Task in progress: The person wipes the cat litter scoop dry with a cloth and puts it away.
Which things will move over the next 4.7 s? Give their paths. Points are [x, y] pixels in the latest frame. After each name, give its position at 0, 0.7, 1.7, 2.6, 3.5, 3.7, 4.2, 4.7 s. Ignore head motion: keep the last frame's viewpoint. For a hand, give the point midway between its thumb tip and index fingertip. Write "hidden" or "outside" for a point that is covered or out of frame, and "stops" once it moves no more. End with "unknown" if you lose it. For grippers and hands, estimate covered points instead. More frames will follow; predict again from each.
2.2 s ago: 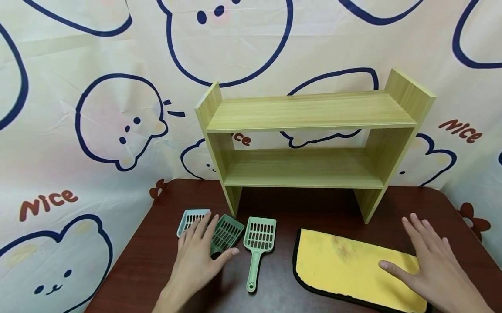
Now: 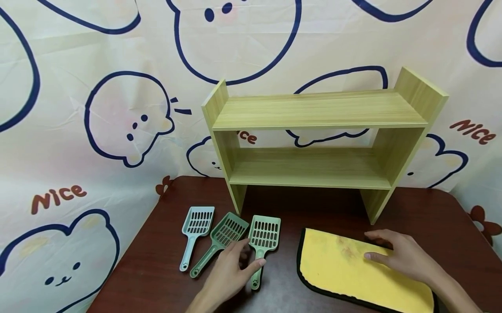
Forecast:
light green litter scoop: [263, 244] [263, 245] [268, 250] [265, 238] [280, 215] [283, 208] [298, 216] [305, 225]
yellow cloth with black edge: [363, 270] [363, 270] [364, 268] [365, 261] [359, 247] [360, 248] [370, 260] [368, 262]
left hand: [252, 249] [256, 263] [248, 261] [245, 248] [259, 224] [261, 218] [276, 222] [283, 227]
right hand: [359, 246] [359, 249] [361, 251] [373, 244] [368, 223] [366, 219] [360, 218] [344, 225]

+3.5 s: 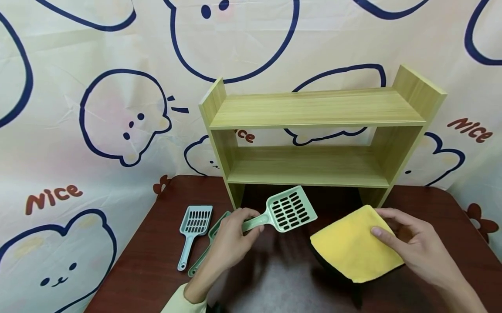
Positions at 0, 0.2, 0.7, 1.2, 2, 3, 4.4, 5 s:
light green litter scoop: [278, 214] [281, 208] [297, 215] [304, 224] [310, 233] [311, 235] [306, 232] [303, 225]
yellow cloth with black edge: [357, 246] [358, 247] [368, 258] [366, 261] [354, 263] [349, 263] [333, 257] [346, 250]
left hand: [257, 224] [259, 218] [274, 221] [281, 226] [292, 237] [293, 240] [294, 238] [286, 230]
right hand: [366, 221] [364, 218] [358, 217] [342, 224] [327, 226] [328, 225] [311, 225] [330, 219]

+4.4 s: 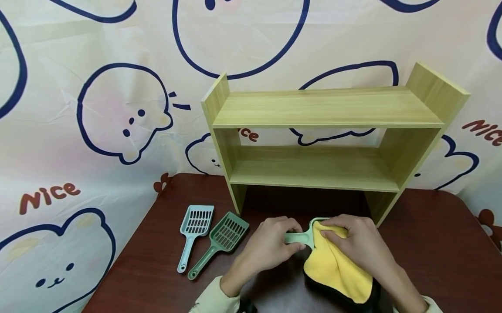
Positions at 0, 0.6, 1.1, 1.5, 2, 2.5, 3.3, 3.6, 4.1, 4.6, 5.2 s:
light green litter scoop: [311, 237] [308, 229] [310, 231] [312, 235] [310, 231] [308, 229] [312, 230] [308, 228] [303, 224] [295, 215] [291, 208]
yellow cloth with black edge: [339, 263] [353, 256] [347, 258] [339, 263] [343, 259] [345, 259] [338, 261] [342, 258] [349, 254] [355, 244] [360, 233]
left hand: [298, 242] [290, 234] [292, 235] [296, 241] [291, 236] [290, 234] [293, 235] [290, 233] [286, 229] [275, 222] [269, 215]
right hand: [316, 230] [336, 223] [329, 225] [319, 230] [326, 227] [327, 227] [321, 230] [326, 227] [336, 223] [347, 213] [358, 203]

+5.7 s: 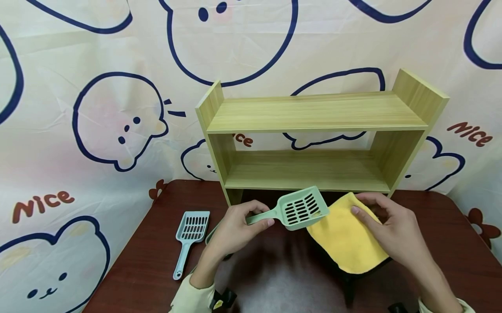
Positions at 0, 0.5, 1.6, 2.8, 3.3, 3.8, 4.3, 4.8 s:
light green litter scoop: [288, 211] [295, 214] [294, 218] [293, 226] [290, 225] [295, 225] [297, 233] [293, 234]
yellow cloth with black edge: [349, 235] [336, 246] [327, 251] [329, 264] [335, 252] [330, 253] stops
left hand: [267, 219] [273, 222] [275, 224] [273, 231] [270, 228] [275, 229] [278, 233] [273, 232]
right hand: [347, 204] [335, 210] [325, 213] [321, 219] [330, 212] [326, 213] [324, 217] [325, 217]

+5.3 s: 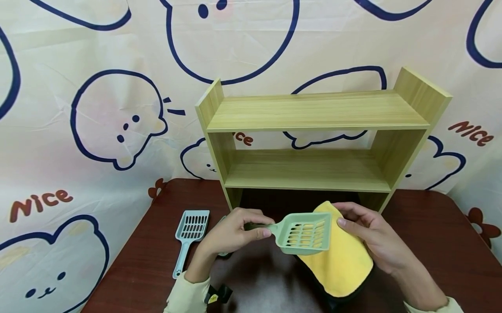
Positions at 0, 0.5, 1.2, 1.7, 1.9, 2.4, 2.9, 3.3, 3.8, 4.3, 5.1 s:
light green litter scoop: [289, 232] [287, 214] [286, 202] [294, 202] [295, 202] [287, 201] [291, 202] [291, 203] [287, 202] [271, 204] [239, 180]
yellow cloth with black edge: [336, 252] [330, 257] [326, 257] [315, 260] [314, 260] [327, 251] [321, 255] [319, 258] [326, 255] [341, 266] [350, 275]
left hand: [269, 231] [267, 219] [266, 211] [276, 212] [276, 211] [268, 210] [272, 211] [272, 212] [266, 215] [249, 218] [214, 196]
right hand: [329, 214] [325, 217] [326, 222] [314, 228] [313, 228] [327, 216] [319, 223] [316, 225] [324, 219] [339, 228] [349, 239]

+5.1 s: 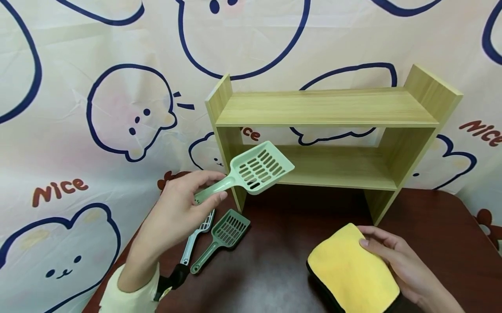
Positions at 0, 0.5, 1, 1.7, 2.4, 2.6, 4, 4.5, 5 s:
light green litter scoop: [246, 174] [235, 150] [240, 114] [249, 103] [255, 102] stops
left hand: [222, 188] [210, 162] [216, 129] [229, 111] [230, 110] [215, 118] [211, 228] [211, 239] [211, 248]

